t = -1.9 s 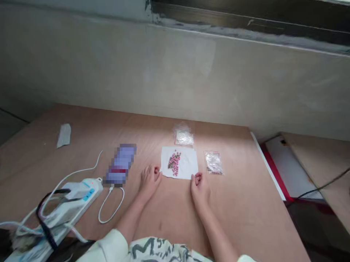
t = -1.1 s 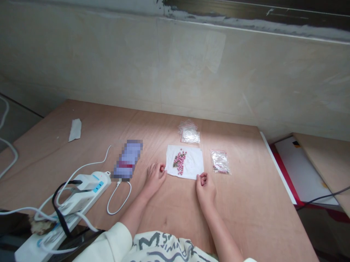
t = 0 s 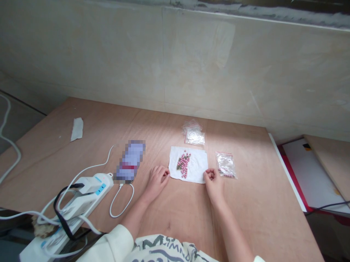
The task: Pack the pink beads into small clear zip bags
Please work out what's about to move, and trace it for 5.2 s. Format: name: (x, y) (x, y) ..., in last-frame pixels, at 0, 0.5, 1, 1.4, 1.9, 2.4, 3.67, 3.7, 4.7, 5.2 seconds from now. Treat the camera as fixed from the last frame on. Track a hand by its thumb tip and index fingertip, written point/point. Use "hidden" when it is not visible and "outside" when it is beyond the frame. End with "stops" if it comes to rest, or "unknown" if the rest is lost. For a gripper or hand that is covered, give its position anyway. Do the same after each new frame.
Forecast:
small clear zip bag: hidden (192, 134) (194, 135) (211, 134) (182, 188) (167, 194) (166, 185) (167, 185) (170, 178) (170, 177)
left hand: (169, 174)/(170, 176) (169, 174)/(170, 176) (169, 175)/(170, 176) (167, 174)/(169, 173) (173, 185)/(176, 184) (166, 194)/(165, 195) (162, 179)/(161, 183) (162, 179)/(162, 182) (173, 184)/(174, 168) (173, 182)/(174, 169)
right hand: (205, 172)/(206, 172) (195, 144)/(192, 136) (197, 145)/(193, 146) (220, 139)/(215, 136) (189, 181)/(184, 180) (171, 189)/(172, 191) (174, 184)/(177, 187) (174, 184)/(177, 187) (187, 176)/(187, 175) (188, 173)/(188, 176)

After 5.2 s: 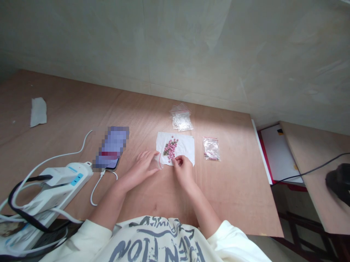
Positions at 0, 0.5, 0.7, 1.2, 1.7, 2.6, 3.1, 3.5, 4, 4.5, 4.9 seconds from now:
small clear zip bag: (156, 162) (155, 160) (155, 161) (157, 162) (134, 161) (164, 154) (163, 154) (161, 155) (160, 154) stops
left hand: (159, 167)/(160, 155) (158, 166)/(160, 155) (159, 166)/(160, 155) (159, 168)/(161, 156) (140, 165)/(140, 152) (167, 158)/(169, 147) (164, 159)/(167, 149) (162, 160)/(164, 150) (161, 160)/(163, 149) stops
right hand: (174, 158)/(174, 161) (172, 162)/(169, 161) (170, 161)/(167, 160) (174, 162)/(172, 162) (145, 179)/(150, 166) (175, 157)/(172, 156) (172, 156)/(170, 154) (175, 157)/(173, 157) (177, 156)/(176, 156) (177, 145)/(174, 142) (179, 144)/(176, 143)

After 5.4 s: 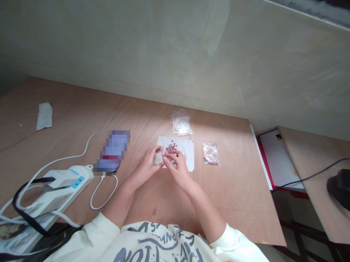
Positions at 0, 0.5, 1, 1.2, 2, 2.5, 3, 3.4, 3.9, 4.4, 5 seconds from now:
small clear zip bag: (159, 157) (166, 167) (168, 171) (167, 170) (170, 168) (211, 150) stops
small clear zip bag: hidden hidden hidden hidden hidden hidden (181, 124) (189, 132) (176, 162) (165, 169) (160, 176)
left hand: (164, 161)/(162, 149) (162, 164)/(161, 163) (164, 168)/(163, 170) (166, 167)/(164, 170) (169, 164)/(167, 168) (157, 155)/(157, 155) (154, 160)/(157, 161) (154, 155)/(156, 150) (165, 164)/(167, 161) (163, 172)/(161, 174) (155, 169)/(153, 175)
right hand: (164, 159)/(162, 157) (175, 168)/(177, 166) (176, 169)/(177, 170) (173, 169)/(174, 170) (178, 165)/(178, 166) (215, 150)/(215, 153) (189, 135)/(183, 134) (197, 138)/(196, 139) (185, 166)/(184, 166) (184, 168)/(190, 164) (167, 173)/(169, 179)

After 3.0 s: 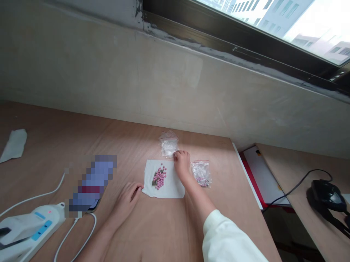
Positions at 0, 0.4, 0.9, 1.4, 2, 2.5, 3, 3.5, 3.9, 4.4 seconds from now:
small clear zip bag: (170, 146) (177, 156) (165, 190) (153, 200) (148, 209) (145, 192) (144, 172) (146, 172) (148, 173) (149, 175)
left hand: (141, 188)/(145, 190) (142, 183)/(145, 178) (153, 194)/(156, 189) (151, 204)/(149, 206) (142, 201)/(140, 209) (148, 204)/(153, 180) (150, 179)/(148, 166) (152, 179)/(149, 166) (153, 180)/(151, 167) (154, 181)/(151, 169)
right hand: (178, 157)/(173, 156) (184, 162)/(184, 163) (174, 195)/(174, 194) (174, 195)/(180, 191) (155, 204)/(157, 212) (155, 184)/(156, 193) (163, 163)/(161, 165) (162, 167)/(162, 167) (160, 167)/(159, 167) (167, 173)/(164, 173)

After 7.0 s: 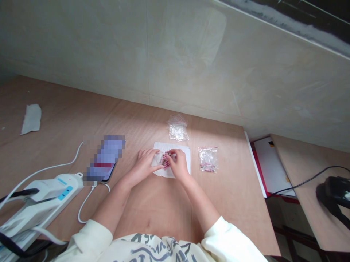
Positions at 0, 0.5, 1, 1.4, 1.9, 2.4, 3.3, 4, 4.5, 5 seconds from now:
small clear zip bag: (157, 159) (157, 158) (158, 162) (166, 172) (165, 172) (167, 174) (209, 159) stops
small clear zip bag: hidden hidden hidden hidden hidden hidden hidden (168, 155) (163, 184) (158, 172)
left hand: (163, 165)/(160, 153) (162, 165)/(160, 153) (162, 169)/(159, 152) (162, 172)/(161, 171) (163, 173)/(162, 174) (168, 175)/(168, 179) (148, 159)/(147, 161) (157, 159)/(161, 158) (165, 182)/(158, 184) (155, 172)/(149, 177)
right hand: (169, 156)/(168, 154) (171, 157)/(170, 156) (165, 166)/(162, 167) (175, 174)/(175, 175) (174, 176)/(174, 176) (170, 173)/(171, 175) (194, 144)/(195, 133) (181, 159)/(179, 159) (167, 177)/(168, 179) (163, 176)/(164, 184)

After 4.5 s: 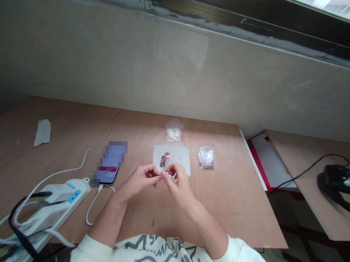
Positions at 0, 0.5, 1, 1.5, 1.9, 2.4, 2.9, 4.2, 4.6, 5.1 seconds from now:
small clear zip bag: (163, 178) (158, 169) (154, 164) (154, 156) (153, 156) (155, 157) stops
left hand: (165, 176)/(158, 179) (155, 169)/(150, 174) (157, 171)/(159, 155) (156, 161)/(156, 151) (156, 161)/(154, 151) (157, 162)/(156, 152) (158, 161)/(157, 152) (158, 164)/(157, 154) stops
right hand: (166, 172)/(167, 174) (162, 172)/(164, 178) (162, 159)/(161, 165) (172, 154)/(169, 154) (169, 152)/(166, 151) (166, 152)/(165, 151) (165, 153)/(164, 152) (167, 154)/(166, 156) (169, 158)/(168, 159) (165, 157)/(164, 155)

